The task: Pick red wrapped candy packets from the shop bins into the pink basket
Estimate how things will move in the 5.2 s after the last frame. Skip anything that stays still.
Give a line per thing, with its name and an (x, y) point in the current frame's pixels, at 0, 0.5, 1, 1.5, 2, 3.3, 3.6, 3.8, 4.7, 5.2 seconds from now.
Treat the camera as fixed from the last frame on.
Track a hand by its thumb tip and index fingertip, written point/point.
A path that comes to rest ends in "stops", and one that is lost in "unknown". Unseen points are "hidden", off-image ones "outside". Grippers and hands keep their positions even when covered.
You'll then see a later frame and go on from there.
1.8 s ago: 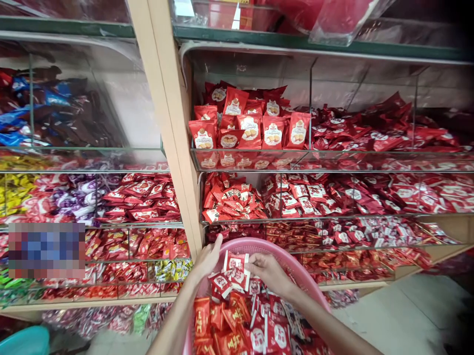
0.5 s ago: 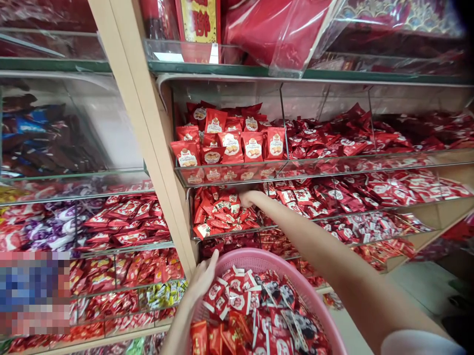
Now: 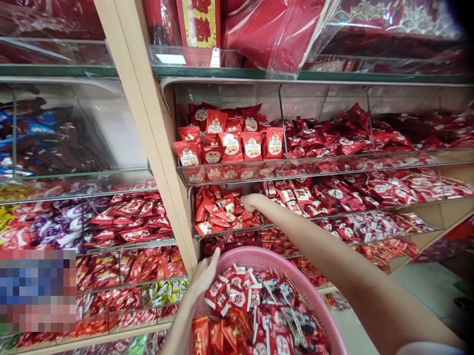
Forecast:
pink plastic basket: (267, 318) (266, 319) (265, 324) (264, 317) (266, 316) (265, 317) (265, 318) (263, 320) (261, 303) (257, 302)
red and white candy packet: hidden hidden (256, 278) (249, 272) (249, 272) (249, 272) (249, 272) hidden hidden hidden
red and white candy packet: hidden hidden hidden hidden hidden (239, 203) (244, 196) (247, 276) (247, 271) (247, 271)
right hand: (247, 216)/(244, 210) (249, 203)/(241, 196) (255, 280)/(242, 261) (248, 215)/(243, 208) (238, 203)/(236, 200) (240, 209)/(231, 195) (241, 203)/(239, 189) (245, 286)/(235, 254) (244, 201)/(237, 196) (228, 202)/(231, 198)

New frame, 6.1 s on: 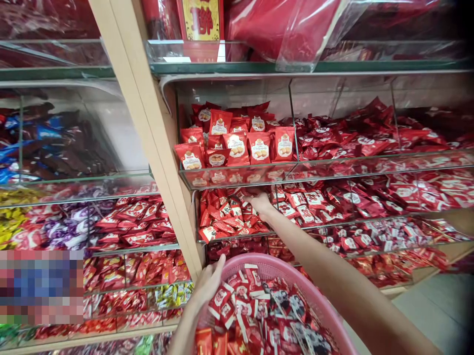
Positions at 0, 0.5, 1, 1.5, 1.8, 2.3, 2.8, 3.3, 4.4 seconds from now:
pink plastic basket: (273, 321) (271, 322) (268, 334) (271, 327) (273, 322) (272, 328) (268, 331) (274, 329) (273, 326)
red and white candy packet: (245, 197) (247, 212) (240, 286) (237, 289) (237, 289) (237, 289) hidden hidden hidden
red and white candy packet: hidden hidden hidden hidden hidden hidden (248, 291) (251, 277) (251, 277)
right hand: (242, 196)/(243, 191) (257, 226)/(248, 215) (255, 295)/(242, 290) (249, 201)/(241, 195) (240, 198)/(239, 192) (247, 196)/(245, 193) (253, 284)/(250, 285) (249, 206)/(247, 206) (247, 213)/(240, 200)

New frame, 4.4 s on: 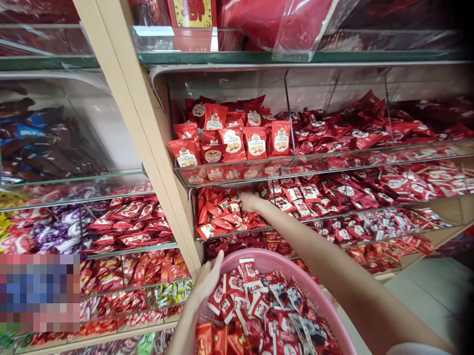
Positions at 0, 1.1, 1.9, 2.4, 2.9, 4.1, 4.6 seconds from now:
right hand: (244, 209)/(237, 197) (250, 203)/(243, 203) (240, 202)/(241, 204) (233, 216)/(236, 210) (226, 198)/(223, 190) (230, 214)/(229, 215) (230, 199)/(228, 193)

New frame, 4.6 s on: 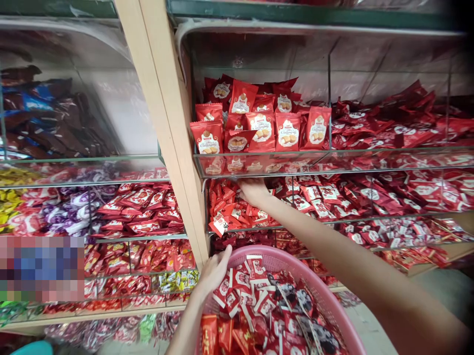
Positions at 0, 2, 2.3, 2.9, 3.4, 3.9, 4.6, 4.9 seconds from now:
right hand: (242, 192)/(239, 186) (258, 219)/(262, 225) (224, 241)/(224, 219) (242, 215)/(240, 201) (239, 206)/(239, 188) (246, 225)/(233, 191) (254, 216)/(246, 196) (324, 280)/(316, 263)

